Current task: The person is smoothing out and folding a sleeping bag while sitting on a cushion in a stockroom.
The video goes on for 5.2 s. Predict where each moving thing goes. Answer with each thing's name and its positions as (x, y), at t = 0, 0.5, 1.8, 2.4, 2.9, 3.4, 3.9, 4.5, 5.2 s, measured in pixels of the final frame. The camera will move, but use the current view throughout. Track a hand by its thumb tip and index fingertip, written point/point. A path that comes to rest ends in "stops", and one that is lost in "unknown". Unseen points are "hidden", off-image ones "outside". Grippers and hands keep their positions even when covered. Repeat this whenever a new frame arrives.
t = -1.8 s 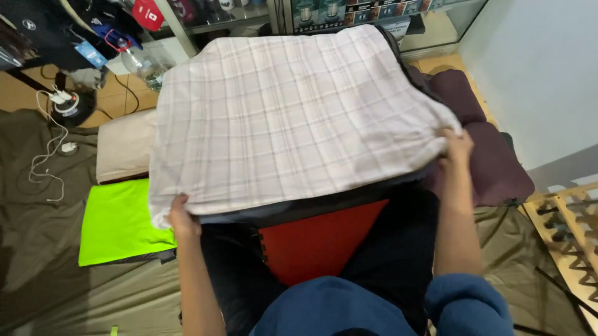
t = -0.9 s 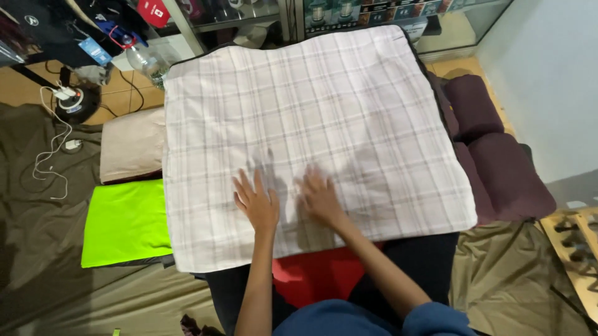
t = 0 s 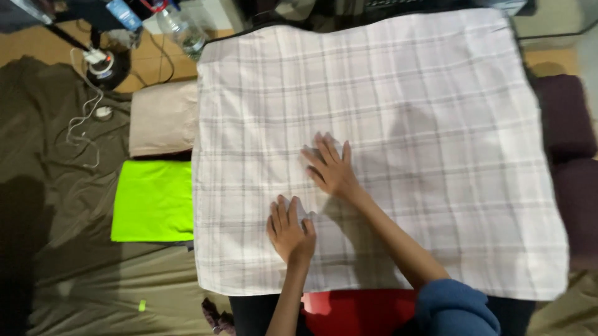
plaid-lined dark olive sleeping bag: (372, 161) (368, 153) (347, 174) (355, 176) (359, 173) (348, 173) (348, 174) (350, 175) (355, 169)
left hand: (303, 221)/(294, 199) (300, 217)/(293, 197) (304, 221)/(295, 202) (302, 217)/(301, 209) (346, 216)/(342, 197) (150, 229)/(144, 212) (233, 221)/(214, 209) (182, 229)/(175, 216) (306, 227)/(308, 208)
right hand: (312, 168)/(308, 150) (464, 115)/(481, 103) (510, 220)/(543, 208) (417, 224)/(420, 206) (478, 226)/(491, 211) (480, 229)/(488, 211) (474, 226)/(487, 212) (462, 240)/(492, 217) (550, 198)/(548, 194)

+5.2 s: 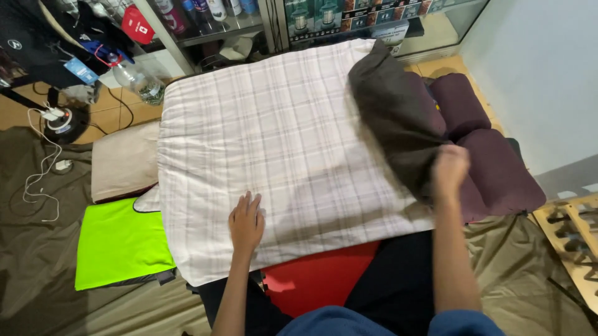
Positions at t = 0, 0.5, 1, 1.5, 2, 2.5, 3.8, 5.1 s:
plaid-lined dark olive sleeping bag: (292, 157) (298, 159) (306, 160) (298, 160) (302, 161) (302, 162) (303, 154) (290, 167)
left hand: (260, 213)/(259, 197) (290, 209)/(290, 194) (290, 208)/(290, 195) (286, 206)/(289, 205) (284, 223)/(284, 222) (272, 227)/(275, 227) (312, 167)/(315, 139) (205, 281)/(190, 257)
right hand: (440, 153)/(438, 150) (412, 176)/(426, 173) (462, 182)/(473, 178) (444, 187)/(448, 187) (392, 225)/(401, 227) (424, 169)/(433, 168) (366, 160)/(369, 150) (380, 222)/(380, 191)

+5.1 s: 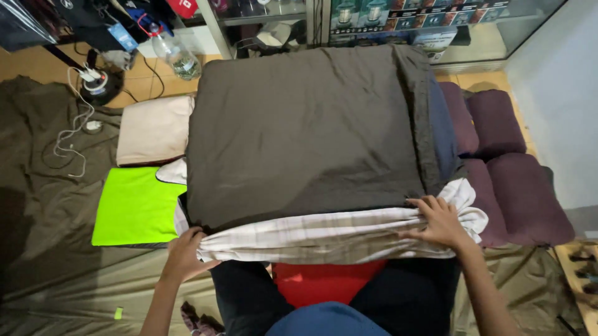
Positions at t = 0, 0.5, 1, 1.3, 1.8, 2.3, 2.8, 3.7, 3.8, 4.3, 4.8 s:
plaid-lined dark olive sleeping bag: (318, 163) (318, 160) (325, 132) (321, 128) (321, 132) (320, 132) (290, 138) (321, 116) (316, 124) (314, 130) (331, 128)
left hand: (218, 261)/(206, 236) (208, 240)/(207, 225) (223, 166)/(206, 145) (233, 198)/(226, 183) (225, 195)/(221, 178) (200, 189)/(192, 172) (46, 155)/outside (240, 77)/(215, 49) (266, 125)/(254, 101) (321, 248)/(318, 217) (256, 196)/(257, 184)
right hand: (402, 234)/(406, 202) (435, 233)/(434, 220) (439, 123)/(454, 114) (400, 182)/(412, 178) (429, 182)/(449, 181) (455, 144)/(463, 138) outside (434, 77)/(450, 51) (420, 132)/(426, 119) (452, 194)/(462, 199) (569, 155)/(561, 150)

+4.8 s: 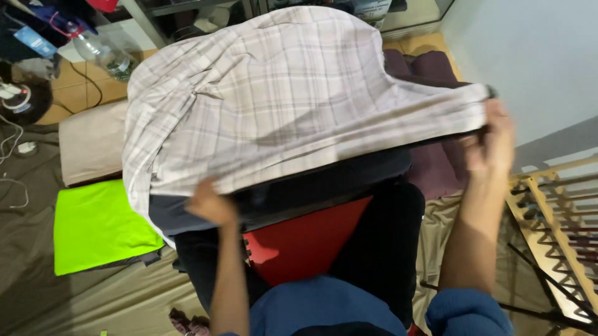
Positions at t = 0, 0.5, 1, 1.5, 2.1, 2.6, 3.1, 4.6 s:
plaid-lined dark olive sleeping bag: (276, 110) (279, 116) (276, 102) (272, 48) (275, 89) (276, 135) (270, 137) (268, 130)
left hand: (216, 191)/(216, 179) (137, 191)/(125, 195) (173, 181)/(153, 165) (100, 81)/(111, 86) (110, 202)/(103, 191) (126, 283)/(115, 273) (158, 227)/(153, 219) (194, 193)/(192, 186)
right hand: (485, 101)/(478, 98) (501, 112)/(498, 110) (392, 140)/(400, 135) outside (445, 115)/(443, 114) (454, 163)/(456, 167) (386, 138)/(390, 133) (363, 135)/(372, 123)

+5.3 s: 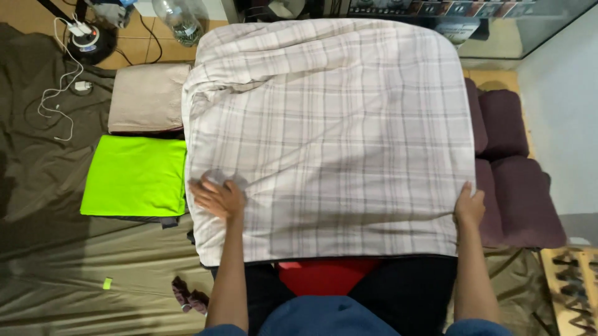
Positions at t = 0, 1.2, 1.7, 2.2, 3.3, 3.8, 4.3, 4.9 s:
plaid-lined dark olive sleeping bag: (332, 145) (331, 160) (337, 156) (337, 155) (343, 151) (337, 156) (340, 167) (338, 165)
left hand: (225, 182)/(203, 178) (235, 210)/(220, 198) (262, 184)/(253, 172) (195, 206)/(203, 212) (280, 153)/(274, 138) (272, 151)/(269, 151) (263, 172)/(263, 172) (257, 196)/(256, 191)
right hand: (470, 180)/(472, 192) (436, 200)/(446, 195) (371, 187)/(376, 172) (481, 187)/(483, 191) (437, 138)/(458, 131) (473, 155)/(480, 159) (487, 161)/(489, 162) (480, 194)/(493, 189)

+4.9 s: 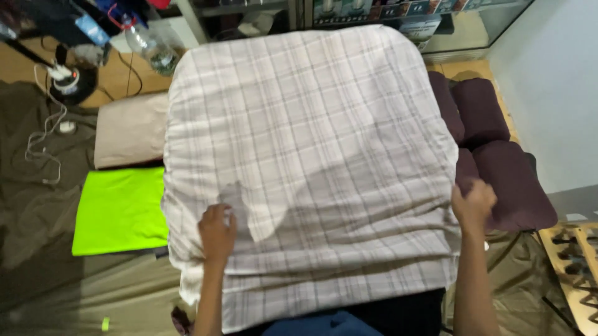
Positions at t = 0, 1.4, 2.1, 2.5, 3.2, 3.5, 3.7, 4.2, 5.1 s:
plaid-lined dark olive sleeping bag: (310, 175) (322, 177) (312, 194) (308, 201) (319, 217) (316, 224) (312, 227) (318, 222) (311, 236)
left hand: (233, 217)/(231, 212) (276, 202)/(276, 190) (299, 205)/(300, 192) (360, 163)/(385, 153) (190, 174)/(193, 164) (202, 196)/(205, 182) (183, 207)/(185, 192) (146, 227)/(140, 210) (148, 245)/(148, 233)
right hand: (455, 186)/(468, 180) (443, 138)/(451, 144) (378, 176)/(378, 153) (405, 215)/(410, 211) (522, 177)/(529, 158) (359, 189)/(352, 159) (372, 171)/(365, 165) (562, 151)/(574, 128) (476, 219)/(475, 209)

